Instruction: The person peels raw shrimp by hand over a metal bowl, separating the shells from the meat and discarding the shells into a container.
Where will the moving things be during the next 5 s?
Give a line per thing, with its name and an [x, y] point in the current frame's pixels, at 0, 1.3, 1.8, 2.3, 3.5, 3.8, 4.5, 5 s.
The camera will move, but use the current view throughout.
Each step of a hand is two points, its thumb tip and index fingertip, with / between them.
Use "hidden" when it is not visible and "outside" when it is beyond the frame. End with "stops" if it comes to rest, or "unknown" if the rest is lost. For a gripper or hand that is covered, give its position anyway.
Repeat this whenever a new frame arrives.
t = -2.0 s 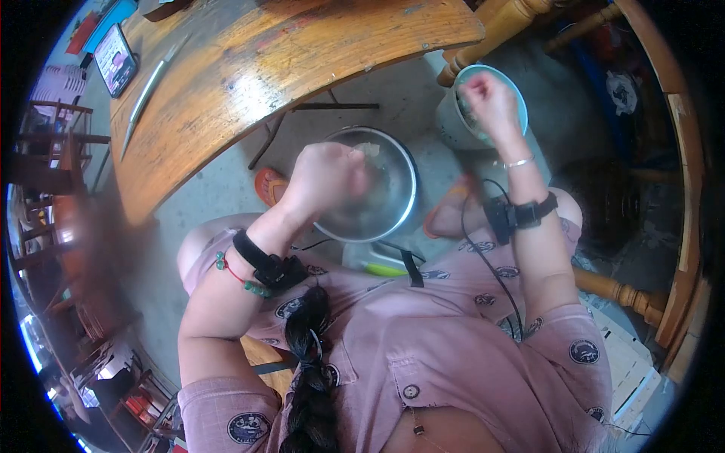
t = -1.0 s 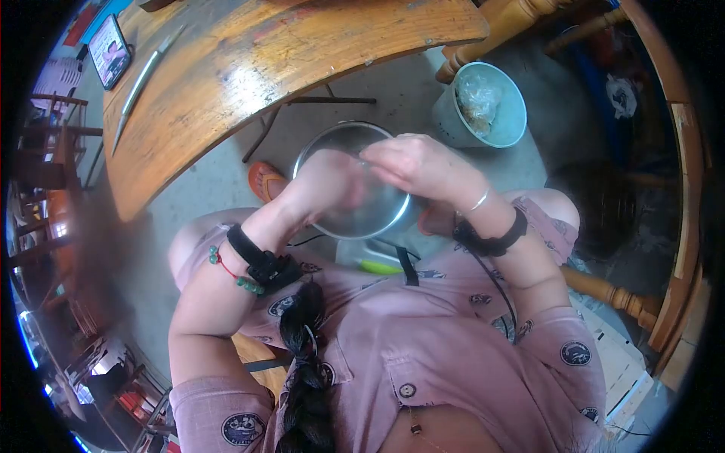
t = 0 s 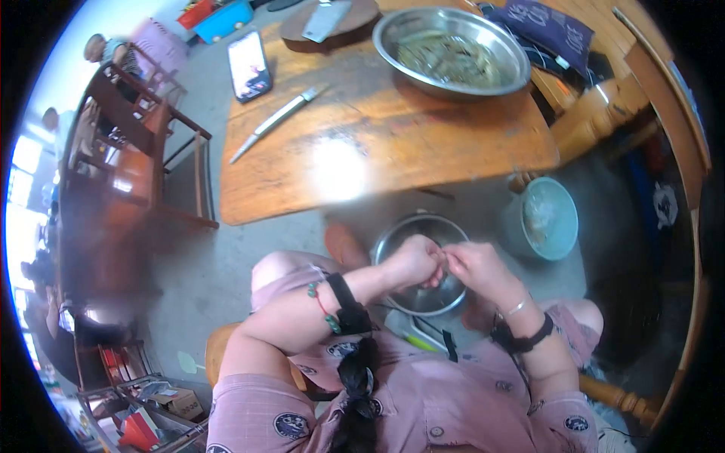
raw grey shrimp: [441, 260] [443, 265] [445, 264] [446, 263] [459, 258] [457, 260] [454, 242] [451, 245]
left hand: [444, 253]/[440, 268] [443, 256]/[441, 271] [444, 247]/[442, 265] [446, 250]/[444, 265] [454, 249]/[450, 252] [445, 255]/[450, 245] [446, 244]/[444, 237] [442, 241]/[439, 249]
right hand: [450, 256]/[450, 253] [451, 257]/[450, 253] [455, 256]/[450, 243] [456, 256]/[448, 244] [463, 244]/[457, 244] [465, 243]/[452, 247] [444, 263]/[440, 267] [560, 199]/[561, 195]

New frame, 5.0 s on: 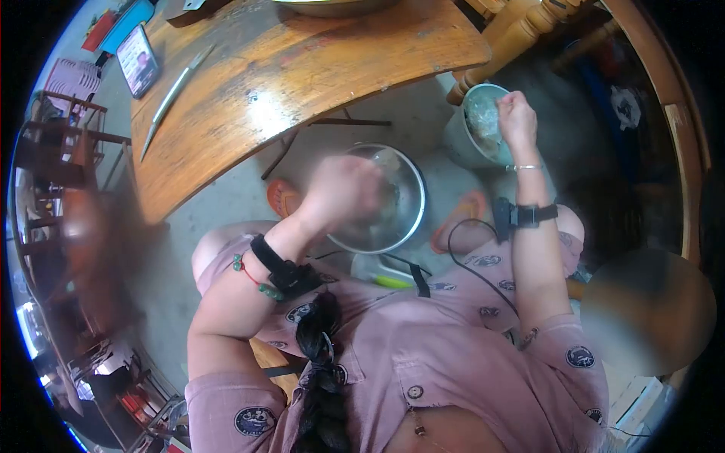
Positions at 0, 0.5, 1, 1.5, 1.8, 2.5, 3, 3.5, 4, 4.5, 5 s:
raw grey shrimp: [384, 170] [385, 178] [379, 186] [378, 188] [378, 186] [378, 186] [381, 194] [392, 195] [392, 179] [377, 163] [374, 164]
left hand: [372, 168]/[373, 178] [377, 178]/[377, 191] [378, 179]/[382, 194] [377, 186]/[377, 200] [375, 187]/[377, 198] [376, 186]/[377, 198] [372, 185]/[378, 195] [384, 184]/[385, 199] [380, 177]/[375, 177] [366, 161]/[365, 161] unknown
right hand: [504, 99]/[505, 96] [428, 136]/[416, 119] [388, 187]/[383, 174] [392, 193]/[391, 191] [387, 191]/[382, 188] [387, 190]/[389, 187] [387, 185]/[385, 183] [395, 179]/[391, 177] [392, 157]/[383, 164] [378, 160]/[370, 161] [382, 157]/[371, 150]

